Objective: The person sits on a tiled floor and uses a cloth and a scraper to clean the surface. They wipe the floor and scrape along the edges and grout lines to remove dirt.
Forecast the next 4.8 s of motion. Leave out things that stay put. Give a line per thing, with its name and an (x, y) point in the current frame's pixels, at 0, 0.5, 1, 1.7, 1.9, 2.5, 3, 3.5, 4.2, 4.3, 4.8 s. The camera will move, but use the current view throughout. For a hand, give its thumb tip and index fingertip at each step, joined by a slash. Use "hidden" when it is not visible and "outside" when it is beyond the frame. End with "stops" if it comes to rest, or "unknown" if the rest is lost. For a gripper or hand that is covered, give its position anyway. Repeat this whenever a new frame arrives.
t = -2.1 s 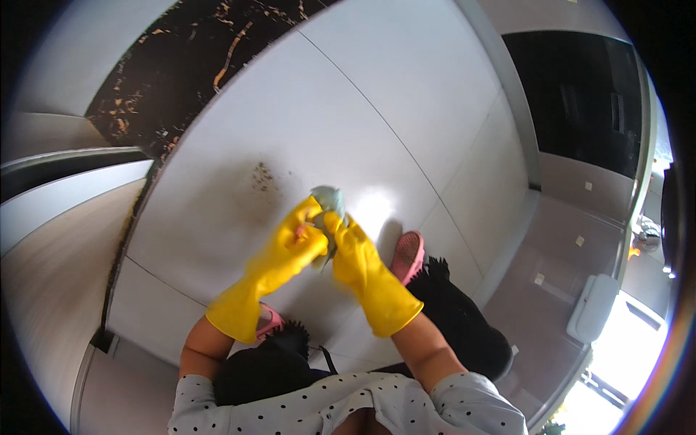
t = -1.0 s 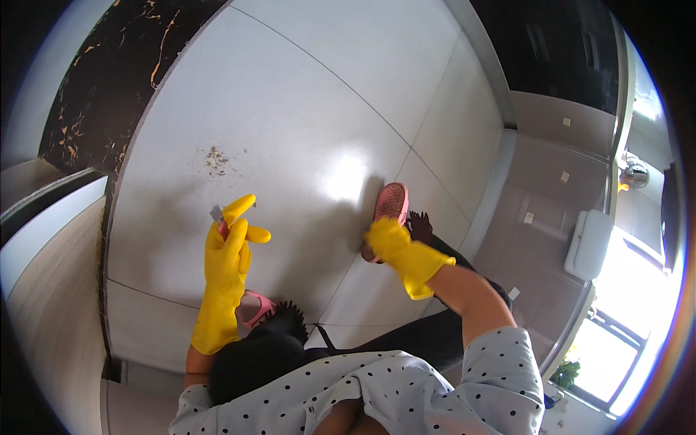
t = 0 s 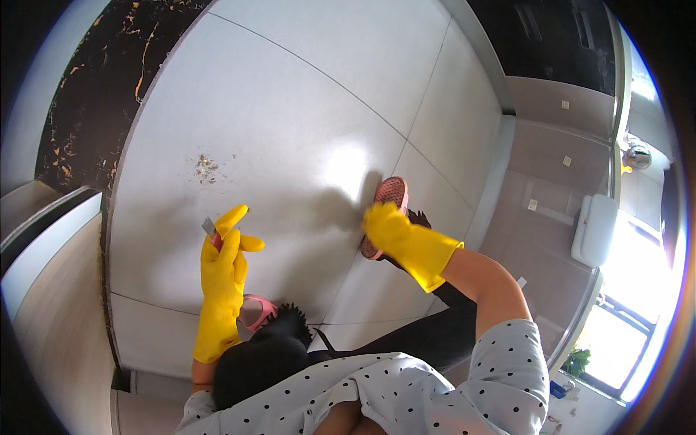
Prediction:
gray-green cleaning cloth: hidden hidden (406, 162) (397, 168) (399, 167) (408, 166) (375, 208) (270, 177) (299, 153) (392, 155) (251, 146)
red-handled metal scraper: (215, 238) (215, 237) (213, 237) (213, 240) (212, 238) (217, 238) (224, 240) (233, 248) (216, 261) (211, 266) (223, 257)
left hand: (234, 231)/(240, 213) (230, 227)/(237, 212) (231, 230)/(238, 213) (231, 233)/(237, 216) (230, 233)/(236, 216) (238, 232)/(243, 214) (242, 234)/(249, 216) (252, 243)/(257, 224) (239, 252)/(241, 231) (229, 259)/(230, 239) (240, 253)/(244, 234)
right hand: (380, 202)/(381, 195) (393, 186)/(392, 184) (411, 165)/(406, 152) (393, 173)/(393, 168) (390, 186)/(391, 182) (415, 166)/(408, 157) (381, 209)/(387, 198) (288, 188)/(298, 169) (309, 167)/(324, 150) (390, 160)/(400, 152) (262, 160)/(270, 138)

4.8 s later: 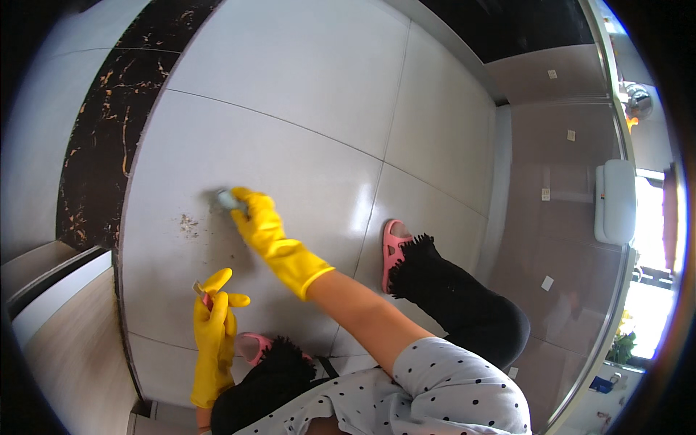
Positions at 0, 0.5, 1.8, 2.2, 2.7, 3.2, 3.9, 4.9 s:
gray-green cleaning cloth: (228, 199) (212, 199) (196, 203) (172, 204) (164, 162) (167, 169) stops
red-handled metal scraper: (206, 299) (210, 327) (152, 331) (155, 288) (154, 261) (126, 211) (117, 231) (136, 249)
left hand: (219, 295)/(222, 278) (218, 325)/(221, 311) (156, 328)/(168, 308) (148, 279)/(165, 258) (146, 258)/(152, 238) (176, 271)/(147, 291) (205, 255)/(160, 298) (205, 253)/(160, 296)
right hand: (238, 210)/(241, 189) (218, 211)/(216, 193) (189, 203)/(189, 193) (181, 194)/(162, 194) (166, 195)/(150, 192) (130, 213)/(133, 215) (118, 227)/(125, 221) (136, 252)/(151, 249)

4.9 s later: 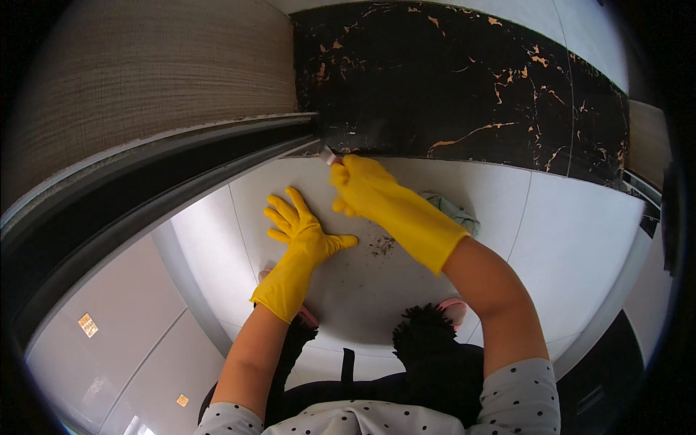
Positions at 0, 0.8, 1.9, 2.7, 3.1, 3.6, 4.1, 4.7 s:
gray-green cleaning cloth: (448, 212) (448, 212) (448, 212) (409, 179) (330, 93) (302, 84) (305, 77) (329, 37)
red-handled metal scraper: (334, 160) (334, 148) (332, 140) (298, 195) (312, 199) (313, 202) stops
left hand: (354, 242)/(287, 191) (354, 241)/(286, 190) (348, 238)/(287, 189) (302, 196)/(301, 185) (314, 200)/(306, 179) (313, 205)/(305, 182) stops
right hand: (332, 169)/(340, 177) (331, 153)/(334, 167) (331, 147)/(322, 162) (411, 187)/(405, 163) (338, 106)/(323, 88) (308, 94)/(295, 88) (313, 84)/(301, 71) (342, 56)/(335, 40)

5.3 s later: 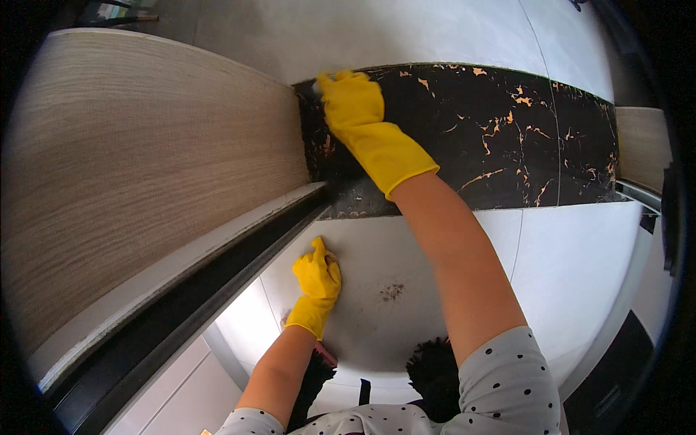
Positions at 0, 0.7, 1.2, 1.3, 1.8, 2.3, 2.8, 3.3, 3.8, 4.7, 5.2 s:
gray-green cleaning cloth: (319, 89) (311, 174) (333, 202) (326, 195) (330, 202) (332, 195) (331, 194) (331, 193) (338, 210) (400, 180) (354, 241)
red-handled metal scraper: (328, 257) (324, 258) (325, 258) (325, 256) (326, 255) (327, 253) (314, 254) (301, 269) (305, 264) stops
left hand: (328, 262)/(318, 239) (327, 261)/(316, 241) (325, 260)/(315, 240) (326, 260)/(317, 241) (326, 254)/(316, 238) (324, 253)/(318, 238) (317, 257)/(317, 242) (306, 270)/(306, 259) stops
right hand: (326, 100)/(317, 88) (326, 180)/(311, 167) (341, 209)/(330, 195) (338, 209)/(324, 194) (342, 209)/(330, 191) (344, 193)/(334, 183) (328, 223)/(322, 211) (344, 195)/(340, 182) (351, 211)/(340, 199) (406, 174)/(400, 154) (360, 243)/(348, 232)

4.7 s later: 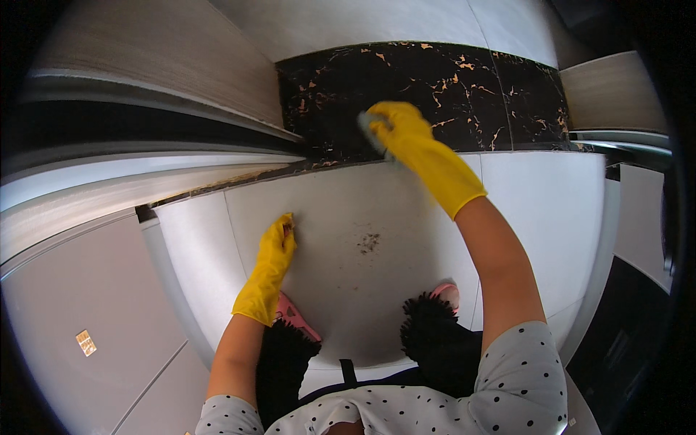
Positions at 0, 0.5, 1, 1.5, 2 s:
gray-green cleaning cloth: (373, 130) (333, 191) (363, 209) (395, 220) (455, 226)
red-handled metal scraper: (288, 225) (287, 226) (276, 237) (286, 225) (341, 182)
left hand: (287, 229)/(289, 218) (286, 229)/(290, 218) (282, 238)/(285, 224) (296, 224)/(303, 212) (352, 187)/(358, 181)
right hand: (378, 126)/(372, 111) (339, 194)/(327, 185) (363, 217)/(357, 202) (395, 219)/(390, 207) (459, 216)/(446, 212)

